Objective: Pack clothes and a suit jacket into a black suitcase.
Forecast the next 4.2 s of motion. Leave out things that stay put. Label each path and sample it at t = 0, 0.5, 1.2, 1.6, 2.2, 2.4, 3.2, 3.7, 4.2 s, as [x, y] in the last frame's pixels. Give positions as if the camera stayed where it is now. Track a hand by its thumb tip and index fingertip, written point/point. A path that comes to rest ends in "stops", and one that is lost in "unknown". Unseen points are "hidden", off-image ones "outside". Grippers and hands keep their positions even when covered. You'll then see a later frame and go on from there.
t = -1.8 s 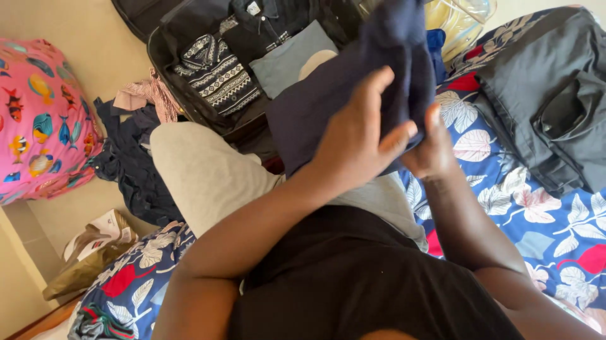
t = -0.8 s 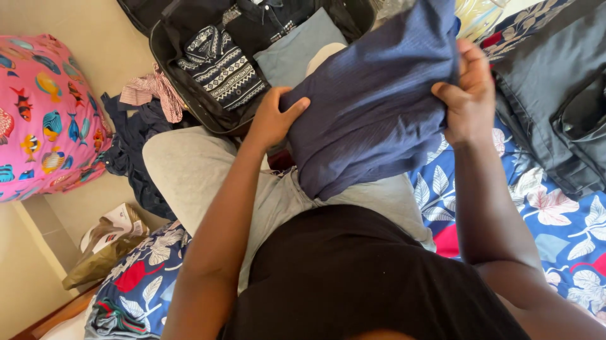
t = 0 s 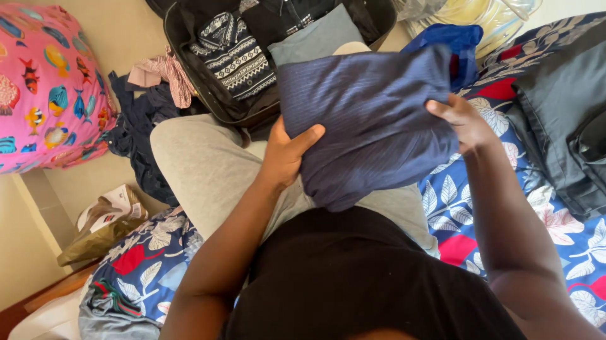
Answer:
navy ribbed sweater: [367, 123] [367, 136] [366, 128] [336, 111] [284, 53] [283, 41] outside outside [212, 38]
left hand: [319, 129]/[314, 107] [295, 164]/[292, 153] [279, 137]/[294, 133] [288, 127]/[313, 134] [274, 110]/[294, 113] [268, 106]/[294, 119] [256, 72]/[271, 73] [230, 34]/[248, 43] [223, 70]/[211, 76]
right hand: [430, 105]/[419, 98] [414, 126]/[414, 113] [434, 127]/[425, 97] [403, 134]/[409, 96] [356, 97]/[365, 63] [348, 94]/[355, 64] [288, 46]/[291, 23] [262, 33]/[270, 19] [260, 89]/[263, 93]

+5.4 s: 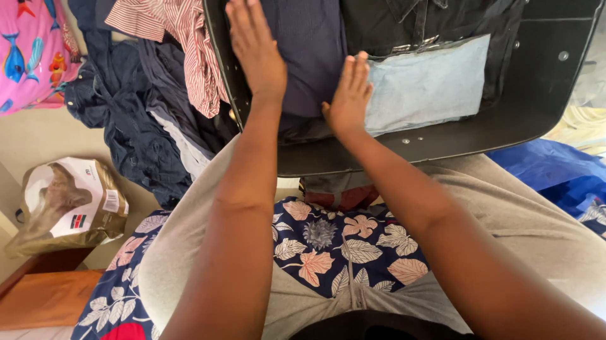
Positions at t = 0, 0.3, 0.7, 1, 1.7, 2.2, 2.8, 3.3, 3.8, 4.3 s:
navy ribbed sweater: [303, 57] [315, 50] [314, 54] [299, 61] [271, 48] stops
blue-grey collared shirt: [178, 109] [178, 109] [178, 109] [178, 109] [178, 109] [178, 109] [178, 109] [170, 115] [109, 152] outside
left hand: [275, 40]/[245, 4] [313, 64]/[283, 14] [309, 68]/[281, 16] [295, 94]/[272, 57] [290, 144]/[286, 137] [429, 220]/[433, 197] [186, 150]/[182, 145] [215, 109]/[204, 104] [126, 173]/[133, 164] outside
right hand: [323, 104]/[351, 59] [317, 116]/[314, 75] [316, 115]/[309, 74] [314, 117]/[306, 74] [322, 137]/[322, 128] [342, 169]/[336, 150] [341, 234]/[334, 214] [339, 214]/[333, 199] [332, 217]/[328, 198] [287, 327]/[284, 282]

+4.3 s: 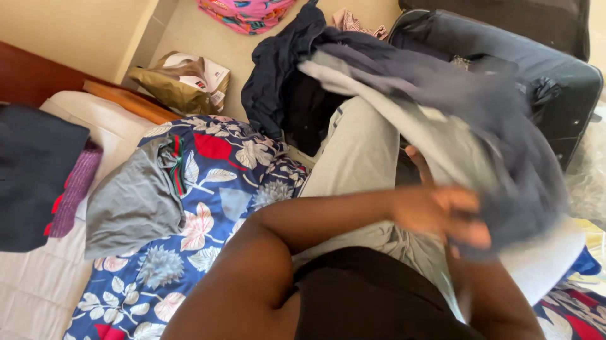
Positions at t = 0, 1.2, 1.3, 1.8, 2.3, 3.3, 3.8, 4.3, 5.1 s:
blue-grey collared shirt: [464, 132] [557, 248] [518, 221] [525, 201] [523, 200] [578, 283] [550, 248] [558, 216] [480, 221]
left hand: [469, 228]/[472, 226] [475, 170]/[482, 164] [478, 151]/[485, 144] outside [547, 89]/[523, 97] [462, 221]/[481, 208] [452, 154]/[429, 150] [488, 197]/[490, 199] [473, 234]/[484, 217]
right hand: [415, 148]/[432, 121] [538, 226]/[532, 215] [557, 218]/[550, 210] [428, 263]/[453, 202] [576, 235]/[547, 217] outside outside outside [477, 222]/[480, 207]

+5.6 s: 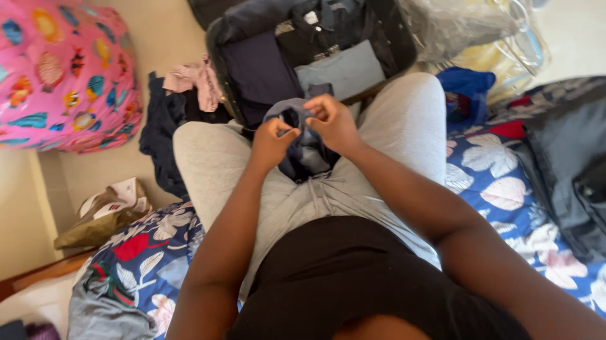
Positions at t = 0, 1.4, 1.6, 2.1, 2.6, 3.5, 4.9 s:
left hand: [298, 132]/[287, 132] [292, 126]/[295, 130] [291, 127]/[294, 131] [290, 125]/[292, 131] [288, 127]/[292, 131] [291, 130]/[293, 135] [287, 123]/[291, 128]
right hand: [307, 122]/[309, 108] [297, 124]/[302, 119] [297, 127]/[302, 120] [299, 127]/[305, 122] [297, 128]/[299, 123] [293, 135]/[297, 128] [292, 133]/[297, 124]

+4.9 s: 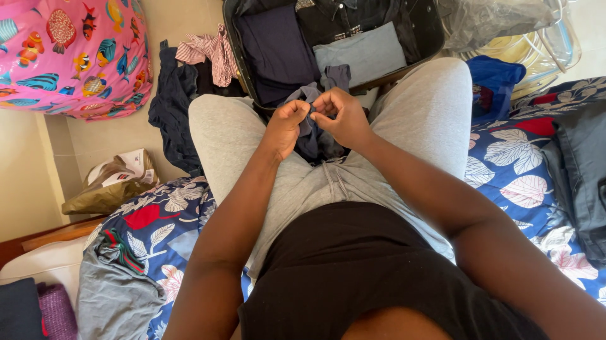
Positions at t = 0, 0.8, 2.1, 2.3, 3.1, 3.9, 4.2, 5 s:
left hand: [306, 106]/[309, 110] [306, 101]/[305, 102] [308, 116]/[307, 100] [310, 116]/[300, 113] [309, 115]/[301, 113] [317, 126]/[312, 122] [312, 124]/[311, 119] [317, 122]/[314, 119]
right hand: [312, 116]/[318, 107] [316, 117]/[316, 103] [321, 105]/[323, 101] [330, 94]/[332, 91] [310, 129]/[321, 115] [327, 126]/[326, 122] [323, 130]/[324, 125] [326, 107]/[338, 106]

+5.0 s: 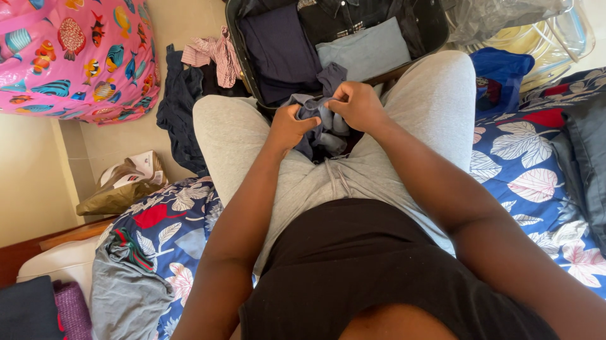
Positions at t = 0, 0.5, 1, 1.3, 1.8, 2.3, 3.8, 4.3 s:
left hand: [318, 120]/[315, 117] [316, 118]/[314, 113] [316, 114]/[314, 114] [315, 113]/[313, 116] [316, 113]/[313, 117] [315, 111]/[312, 113] [312, 103]/[313, 106] [309, 101]/[309, 104]
right hand: [327, 105]/[338, 104] [328, 108]/[329, 108] [321, 119]/[326, 117] [322, 114]/[324, 118] [323, 112]/[323, 117] [321, 114]/[322, 112] [317, 107]/[322, 107] [319, 103]/[319, 105]

